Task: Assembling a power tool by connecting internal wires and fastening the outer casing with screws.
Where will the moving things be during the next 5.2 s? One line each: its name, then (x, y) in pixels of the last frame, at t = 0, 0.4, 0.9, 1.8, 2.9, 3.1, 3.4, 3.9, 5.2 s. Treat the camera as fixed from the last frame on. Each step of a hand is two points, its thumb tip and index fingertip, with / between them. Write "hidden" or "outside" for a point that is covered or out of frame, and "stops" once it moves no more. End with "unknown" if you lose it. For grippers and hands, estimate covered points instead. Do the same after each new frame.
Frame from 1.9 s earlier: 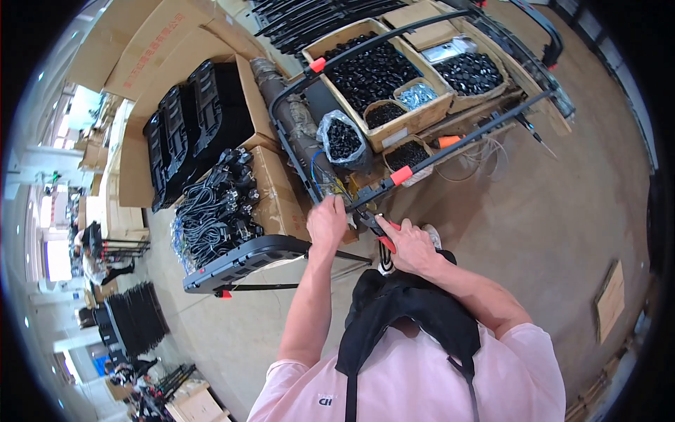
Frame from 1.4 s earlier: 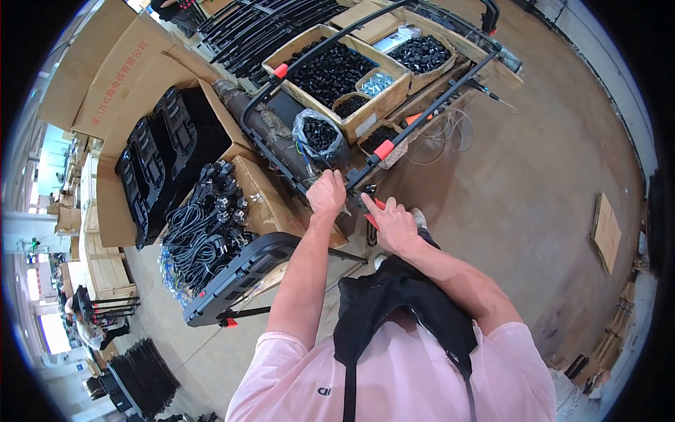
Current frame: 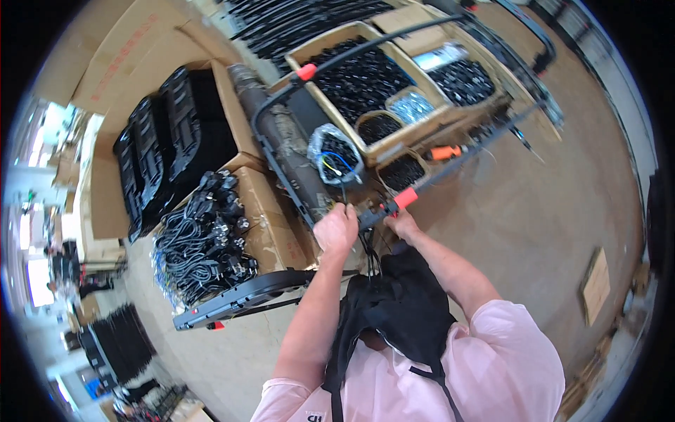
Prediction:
black vented plastic cover: (194, 121) (194, 121) (193, 115) (311, 163) (302, 169) (295, 161) stops
orange pneumatic screwdriver: (445, 153) (445, 153) (445, 153) (445, 153) (445, 153) (445, 153) (445, 153) (446, 155) (518, 169)
black power cord with colored wire ends: (342, 185) (340, 185) (347, 171) stops
handful of small black screws: hidden hidden hidden hidden hidden hidden hidden (393, 184) (404, 158)
left hand: (350, 207)/(343, 217) (332, 194)/(323, 195) (208, 156)/(195, 155) (344, 228)/(319, 223) (336, 209)/(325, 205) (405, 168)/(402, 165) (405, 192)/(414, 176) (398, 189)/(400, 184) (405, 145)/(408, 152)
right hand: (385, 222)/(390, 219) (378, 211)/(378, 214) (447, 209)/(444, 208) (328, 168)/(323, 169) (413, 126)/(409, 132) (462, 151)/(458, 160) (470, 200)/(467, 208) (435, 164)/(432, 170) (503, 181)/(499, 161)

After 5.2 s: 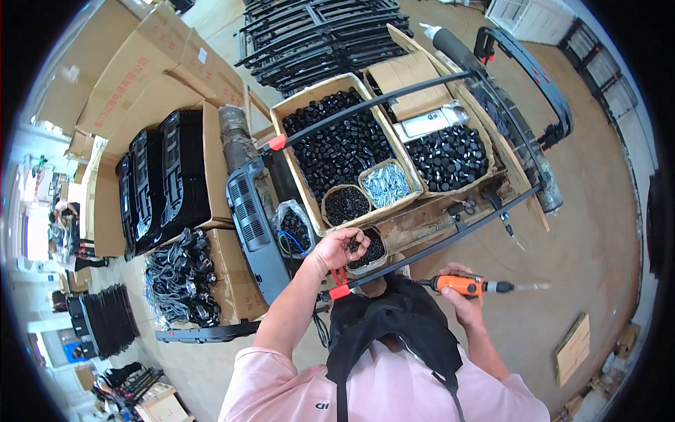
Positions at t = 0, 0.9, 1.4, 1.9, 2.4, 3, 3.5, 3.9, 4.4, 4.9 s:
orange pneumatic screwdriver: (462, 285) (354, 253) (279, 251) (239, 233) (240, 228) (235, 233) (230, 239) (229, 236) (266, 252) (334, 268)
handful of small black screws: (353, 246) (324, 275) (283, 271) hidden hidden hidden hidden hidden (306, 290) (333, 302)
left hand: (358, 231)/(359, 240) (307, 262)/(315, 258) (266, 261)/(273, 253) (265, 264)/(269, 257) (262, 255)/(256, 250) unknown
right hand: (445, 289)/(452, 264) (348, 269)/(337, 237) (276, 266)/(267, 234) (238, 248)/(230, 222) (238, 244)/(232, 218) (235, 249)/(229, 223) (233, 252)/(225, 237) (232, 250)/(224, 232) (261, 269)/(253, 237) (328, 282)/(319, 249)

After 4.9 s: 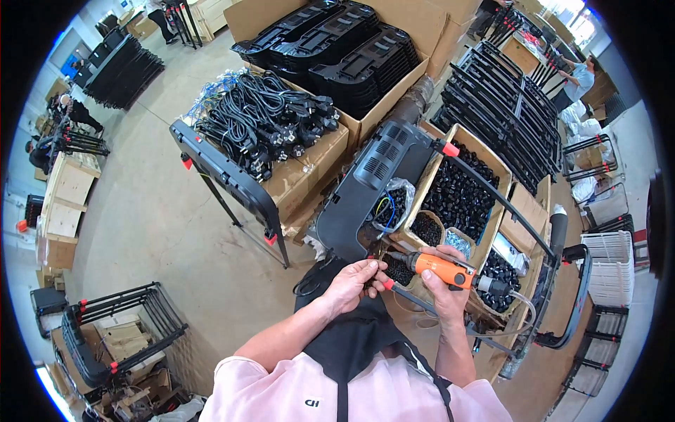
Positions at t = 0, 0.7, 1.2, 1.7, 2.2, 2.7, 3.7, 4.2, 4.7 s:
orange pneumatic screwdriver: (444, 271) (428, 292) (411, 292) (410, 283) (399, 280) (386, 275) (384, 279) (362, 259) (357, 254)
handful of small black screws: (370, 282) (362, 284) (356, 283) hidden hidden hidden (343, 279) (337, 287) hidden
left hand: (372, 262)/(383, 267) (365, 262)/(372, 267) (358, 261)/(368, 266) (315, 234)/(310, 219) (328, 239)/(316, 224) (324, 248)/(332, 249) (342, 256)/(352, 261) (335, 267)/(347, 272) (334, 268)/(343, 272)
right hand: (424, 273)/(440, 248) (407, 295)/(423, 269) (389, 293)/(404, 268) (389, 287)/(404, 261) (379, 284)/(388, 260) (370, 281)/(371, 261) (363, 284)/(370, 257) (345, 264)/(348, 241) (344, 262)/(344, 240)

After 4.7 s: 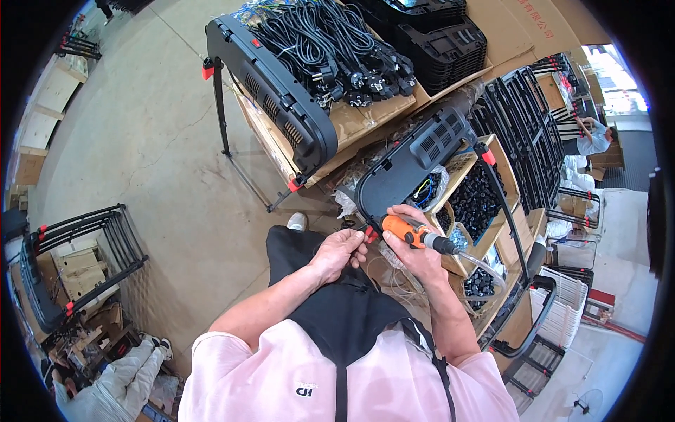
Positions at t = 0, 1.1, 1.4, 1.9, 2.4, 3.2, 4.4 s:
orange pneumatic screwdriver: (406, 230) (427, 197) (416, 188) (410, 187) (425, 186) (520, 194) (505, 144)
handful of small black screws: hidden (379, 227) hidden hidden hidden (462, 185) hidden
left hand: (360, 234)/(368, 240) (384, 209)/(394, 217) (381, 210)/(390, 216) (376, 205)/(382, 216) (369, 192)/(375, 203) (463, 169)/(470, 177) (463, 171)/(465, 177)
right hand: (390, 234)/(396, 212) (407, 198)/(422, 174) (396, 188)/(410, 165) (390, 188)/(397, 169) (402, 188)/(417, 165) (507, 189)/(518, 176) (495, 143)/(498, 135)

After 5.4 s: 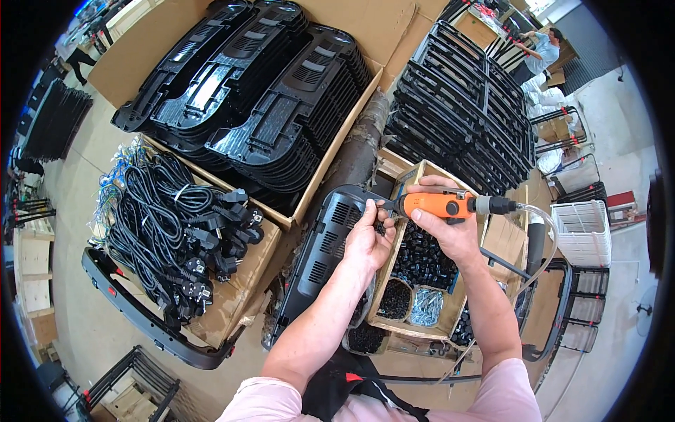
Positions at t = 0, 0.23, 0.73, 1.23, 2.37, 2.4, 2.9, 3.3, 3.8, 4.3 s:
orange pneumatic screwdriver: (440, 205) (425, 188) (402, 177) (414, 189) (369, 199) (369, 197) (348, 194) (383, 206) (489, 313) (510, 327)
handful of small black screws: (380, 227) (386, 240) (381, 267) (367, 261) (352, 243) (355, 247) (362, 300) (364, 326) (366, 351) hidden
left hand: (369, 202)/(382, 205) (377, 219)/(391, 219) (381, 247)/(393, 246) (366, 237)/(377, 237) (333, 221)/(353, 221) (338, 226)/(357, 226) (356, 279)/(374, 281) (342, 307)/(355, 309) (375, 337)/(380, 339) (400, 309)/(396, 312)
right hand: (414, 214)/(422, 182) (402, 195)/(411, 167) (383, 191)/(387, 171) (392, 199)/(398, 168) (350, 213)/(356, 177) (349, 211)/(355, 176) (334, 209)/(338, 186) (354, 216)/(366, 179) (463, 308)/(479, 278) (488, 324)/(498, 304)

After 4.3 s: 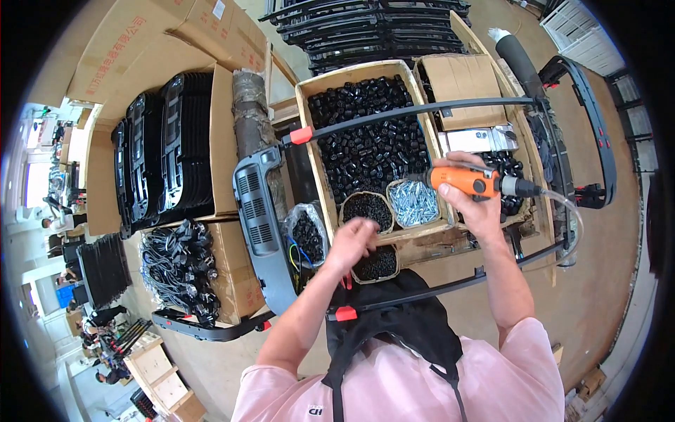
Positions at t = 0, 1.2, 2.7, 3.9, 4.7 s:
orange pneumatic screwdriver: (464, 180) (412, 153) stops
small black plastic knob: hidden (335, 159) (364, 223) (301, 296) hidden
silver bolt: hidden hidden (372, 218) (284, 272) hidden
left hand: (368, 222)/(374, 226) (340, 169)/(335, 170) (361, 223)/(368, 219) (293, 288)/(302, 279) (284, 311)/(294, 301)
right hand: (440, 190)/(448, 157) (401, 171)/(404, 169) (380, 218)/(382, 212) (289, 277)/(281, 268) (270, 284)/(265, 276)

